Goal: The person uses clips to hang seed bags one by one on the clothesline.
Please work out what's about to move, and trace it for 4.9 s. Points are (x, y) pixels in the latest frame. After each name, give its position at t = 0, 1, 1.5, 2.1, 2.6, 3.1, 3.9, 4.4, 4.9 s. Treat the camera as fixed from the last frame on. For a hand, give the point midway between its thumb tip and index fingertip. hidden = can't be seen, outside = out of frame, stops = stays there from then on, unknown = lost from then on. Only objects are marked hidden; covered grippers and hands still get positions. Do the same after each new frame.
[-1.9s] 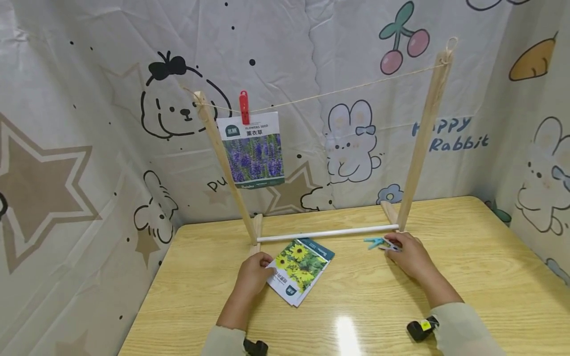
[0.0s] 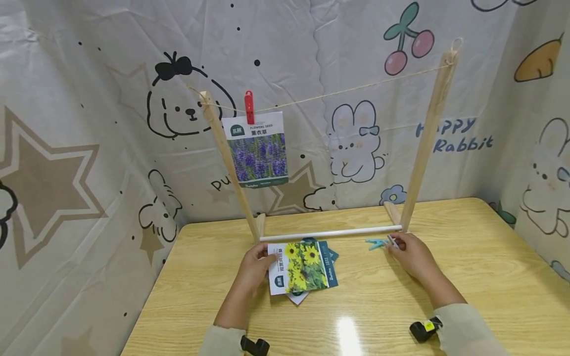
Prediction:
sunflower seed packet: (302, 267) (302, 262) (301, 265) (297, 269) (297, 267) (296, 266) (297, 250) (300, 244) (299, 239)
gray clothespin: (393, 242) (389, 239) (386, 237) (385, 235) (386, 233) (385, 228) (381, 216) (383, 210) (382, 203)
left hand: (277, 249) (275, 244) (274, 242) (277, 239) (279, 239) (279, 234) (282, 227) (284, 221) (283, 217)
right hand: (384, 239) (383, 234) (381, 230) (379, 229) (380, 225) (378, 219) (375, 207) (375, 201) (376, 195)

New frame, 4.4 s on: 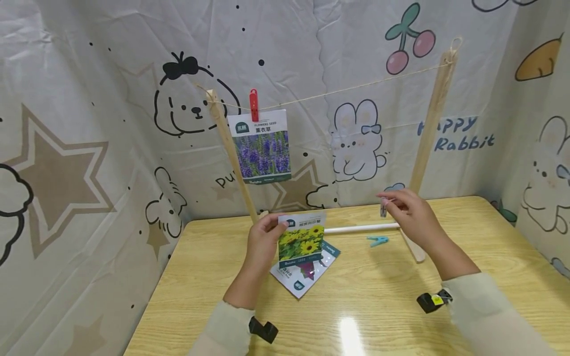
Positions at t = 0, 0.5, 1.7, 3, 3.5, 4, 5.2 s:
sunflower seed packet: (302, 239) (301, 235) (308, 224) (312, 208) (312, 199) (308, 189) (307, 169)
gray clothespin: (384, 207) (383, 200) (384, 193) (380, 180) (378, 173) (375, 165) (366, 149)
left hand: (287, 217) (286, 213) (292, 200) (294, 184) (290, 175) (285, 164) (282, 142)
right hand: (377, 198) (377, 192) (378, 185) (376, 176) (373, 169) (371, 162) (360, 145)

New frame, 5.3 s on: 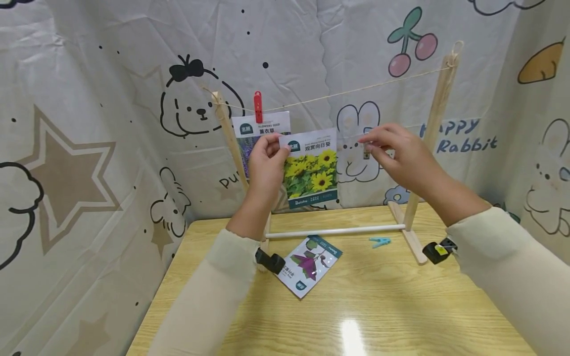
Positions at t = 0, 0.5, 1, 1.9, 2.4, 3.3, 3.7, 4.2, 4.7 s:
sunflower seed packet: (311, 168) (313, 162) (311, 157) (313, 153) (315, 152) (313, 150) (315, 147) stops
gray clothespin: (367, 149) (360, 141) (349, 127) (331, 95) (324, 88) (317, 90) (315, 96) stops
left hand: (286, 142) (289, 136) (287, 131) (288, 127) (291, 127) (289, 122) stops
right hand: (361, 146) (355, 137) (344, 125) (329, 93) (324, 81) (315, 82) (313, 87) stops

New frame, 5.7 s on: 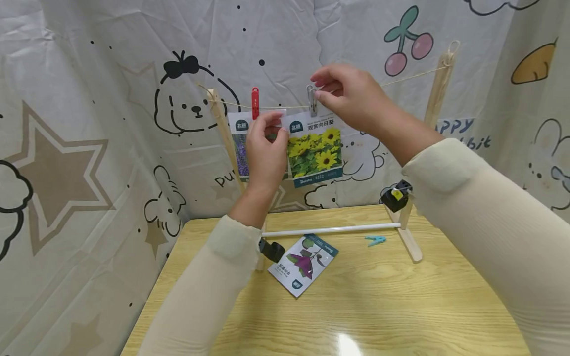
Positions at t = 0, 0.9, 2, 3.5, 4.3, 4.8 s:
left hand: (283, 122) (287, 134) (287, 150) (290, 166) (289, 177) (289, 187)
right hand: (313, 90) (321, 113) (339, 137) (353, 159) (354, 172) (356, 178)

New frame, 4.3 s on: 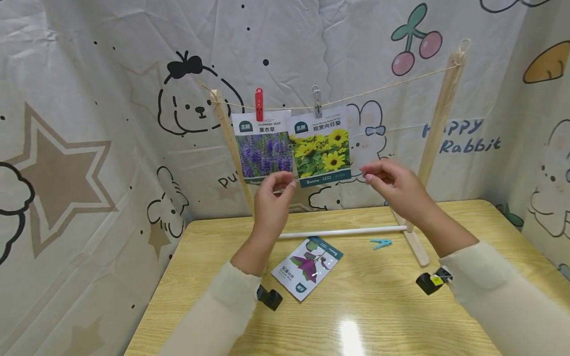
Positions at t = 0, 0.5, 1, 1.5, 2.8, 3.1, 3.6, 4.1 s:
left hand: (293, 178) (293, 189) (291, 199) (293, 209) (296, 227) (296, 230) (293, 238) (292, 246)
right hand: (360, 174) (362, 180) (365, 188) (366, 197) (369, 218) (369, 223) (370, 231) (372, 237)

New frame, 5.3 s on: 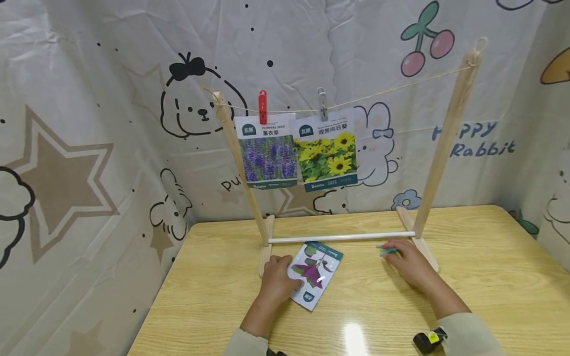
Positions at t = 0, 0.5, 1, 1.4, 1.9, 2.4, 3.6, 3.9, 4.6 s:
purple leaf seed packet: (313, 275) (311, 275) (313, 277) (317, 280) (320, 277) (321, 272) (327, 268) (328, 266) (329, 264)
left hand: (296, 267) (296, 267) (293, 266) (295, 269) (296, 264) (296, 261) (299, 258) stops

